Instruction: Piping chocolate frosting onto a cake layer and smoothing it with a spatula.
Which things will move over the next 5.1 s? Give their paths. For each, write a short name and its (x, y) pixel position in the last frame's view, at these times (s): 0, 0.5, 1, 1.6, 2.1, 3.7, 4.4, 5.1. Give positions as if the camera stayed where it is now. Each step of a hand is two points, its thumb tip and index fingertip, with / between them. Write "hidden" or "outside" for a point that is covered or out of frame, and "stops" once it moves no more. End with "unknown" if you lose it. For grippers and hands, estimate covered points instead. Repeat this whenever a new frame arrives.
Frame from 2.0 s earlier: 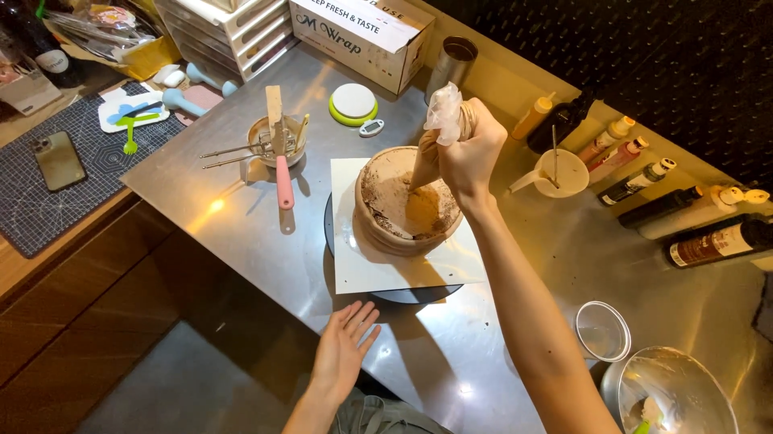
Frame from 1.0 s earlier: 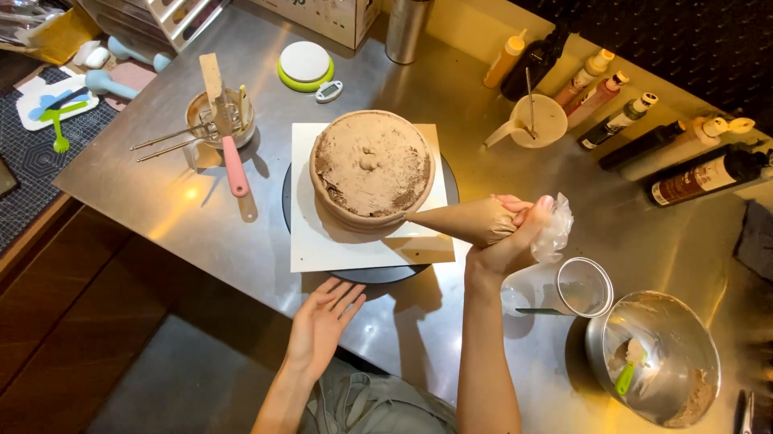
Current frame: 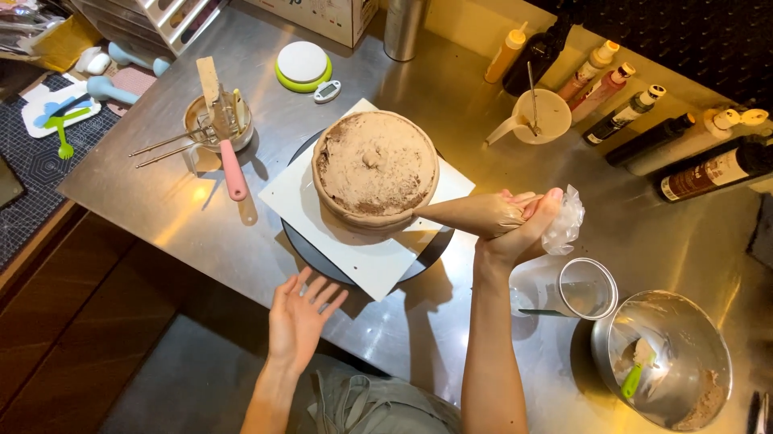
piping bag of chocolate frosting: (490, 215) (502, 208) (506, 201) (512, 185) (509, 159) (485, 79) (424, 76) (338, 96)
left hand: (291, 278)/(314, 264) (270, 274)/(300, 259) (271, 269)/(301, 258) (255, 262)/(290, 247) (267, 260)/(300, 246) unknown
right hand: (561, 195)/(532, 217) (573, 182)/(547, 208) (580, 172)/(553, 194) (574, 158)/(568, 142) (567, 119)/(556, 125) outside/(519, 27) (443, 13)/(437, 34) (343, 54)/(341, 50)

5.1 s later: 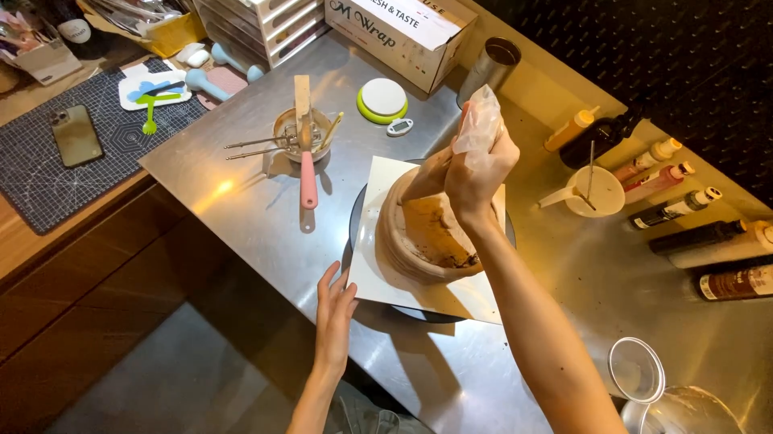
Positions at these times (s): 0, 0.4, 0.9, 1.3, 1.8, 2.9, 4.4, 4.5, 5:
piping bag of chocolate frosting: (454, 152) (465, 199) (517, 227) (515, 226) (505, 232) (551, 161) outside (9, 420) outside
left hand: (349, 286)/(338, 263) (347, 289)/(338, 265) (342, 293)/(336, 266) (346, 295)/(341, 270) (344, 297)/(341, 272) (331, 299)/(326, 275) outside outside unknown
right hand: (472, 119)/(467, 114) (481, 158)/(470, 165) (540, 185)/(532, 202) (553, 180)/(540, 193) (517, 195)/(513, 209) (584, 117)/(570, 123) outside outside outside

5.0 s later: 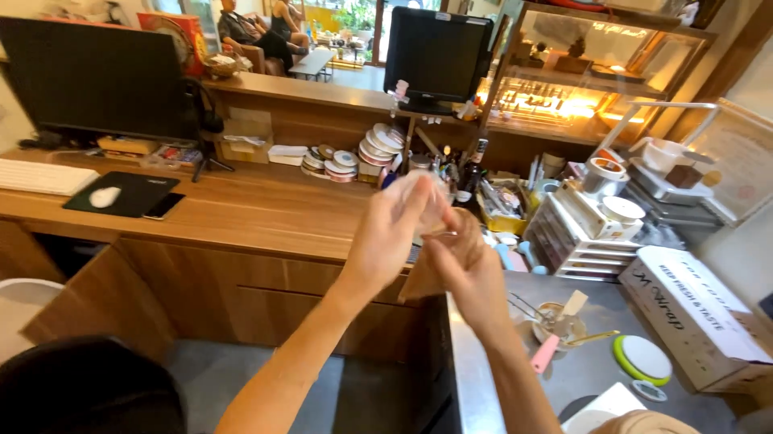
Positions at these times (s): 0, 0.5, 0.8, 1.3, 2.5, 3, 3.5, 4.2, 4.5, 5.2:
piping bag of chocolate frosting: (428, 259) (468, 286) (438, 287) (435, 284) (430, 282) (430, 278) (427, 278) (430, 284) stops
left hand: (430, 185)/(442, 211) (469, 311)/(452, 263) (382, 266)/(375, 246) (373, 278)/(364, 255) (377, 273)/(371, 253) (369, 271)/(365, 257) (368, 275)/(363, 260) (362, 277)/(358, 264) (359, 278)/(357, 266) (350, 279)/(351, 269)
right hand: (440, 241)/(445, 207) (481, 258)/(469, 261) (452, 240)/(451, 253) (445, 240)/(444, 254) (441, 234)/(435, 248) (439, 230)/(432, 244) (437, 232)/(430, 249) (442, 234)/(441, 250) (445, 239)/(447, 252) (450, 239)/(445, 255)

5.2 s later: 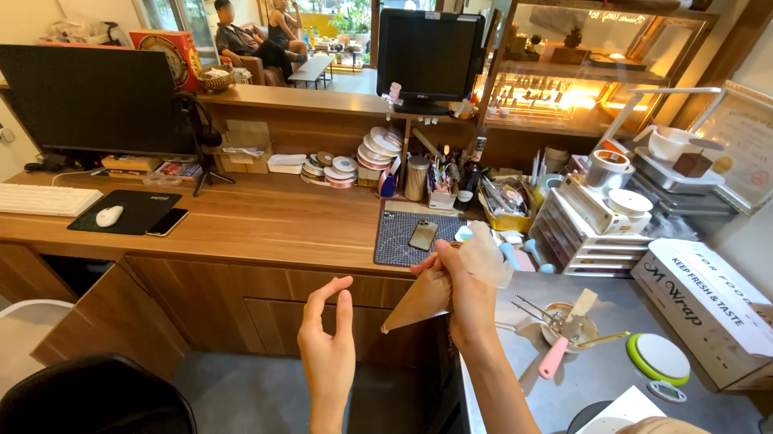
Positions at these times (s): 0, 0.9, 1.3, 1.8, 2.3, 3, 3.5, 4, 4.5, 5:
piping bag of chocolate frosting: (432, 293) (433, 298) (502, 283) outside outside outside (707, 410) (690, 419) (674, 425) (620, 385)
chocolate cake on white square board: (645, 423) (645, 423) (645, 423) (645, 423) (770, 422) outside outside stops
dark round cake turntable: (588, 415) (588, 415) (588, 415) (588, 415) outside outside outside stops
left hand: (344, 293)/(345, 283) (331, 255)/(370, 245) (437, 228)/(516, 244) (477, 399)/(489, 410) (530, 425)/outside (509, 422)/outside (520, 344)/(513, 328) (383, 183)/(337, 158) (406, 224)/(363, 193) (355, 214)/(325, 184)
right hand: (443, 245)/(440, 261) (451, 253)/(447, 270) (478, 267)/(467, 263) outside outside outside outside/(764, 413) outside/(747, 415) (765, 397)/(737, 417) (698, 362)/(672, 380)

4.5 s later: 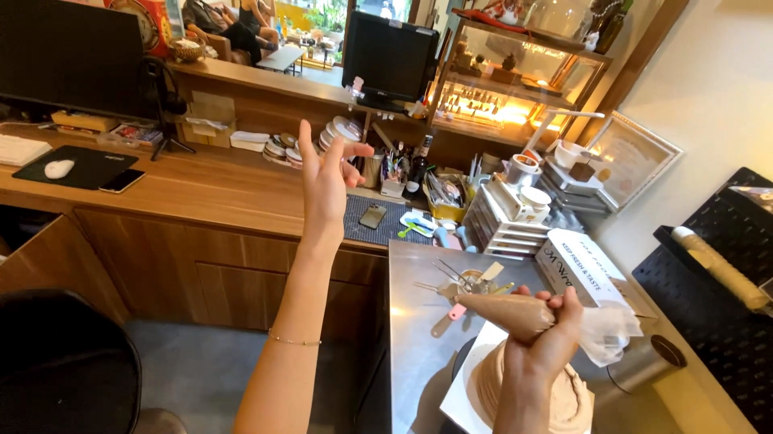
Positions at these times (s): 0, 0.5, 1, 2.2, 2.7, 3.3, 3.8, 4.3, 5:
piping bag of chocolate frosting: (522, 316) (492, 293) (349, 219) (625, 406) (609, 337) (572, 312) (558, 337) (599, 352) (567, 316)
chocolate cake on white square board: (513, 392) (513, 392) (513, 392) (513, 392) (516, 390) (523, 354) stops
dark round cake turntable: (465, 359) (465, 359) (465, 359) (465, 359) (512, 362) (507, 371) stops
left hand: (337, 136)/(308, 114) (298, 131)/(277, 109) (179, 120)/(169, 106) (400, 291)/(412, 302) (447, 340)/(452, 348) (444, 350)/(450, 362) stops
right hand: (578, 291)/(560, 306) (544, 273)/(526, 286) (387, 199)/(374, 210) (714, 417)/(665, 413) (644, 320)/(621, 331) (593, 293)/(575, 308) (583, 316)/(570, 331) (631, 331)/(616, 345) (579, 297)/(568, 309)

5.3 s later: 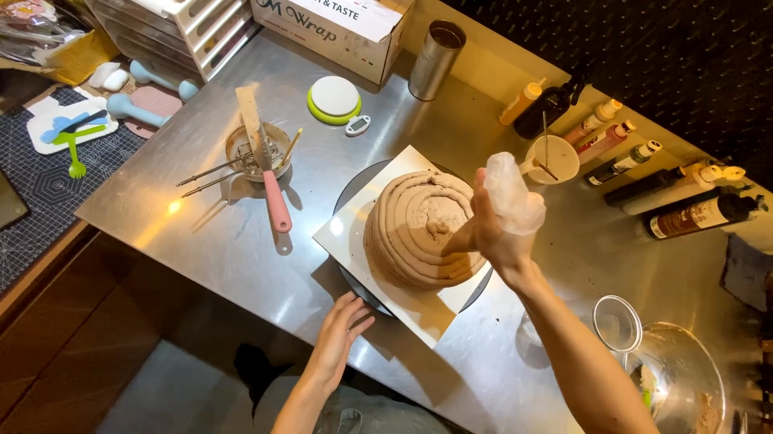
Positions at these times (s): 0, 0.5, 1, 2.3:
piping bag of chocolate frosting: (489, 215) (476, 159) (482, 202) (522, 215)
right hand: (480, 175)/(476, 192) (471, 132)/(465, 152) (471, 181)/(474, 191) (535, 159)/(533, 168)

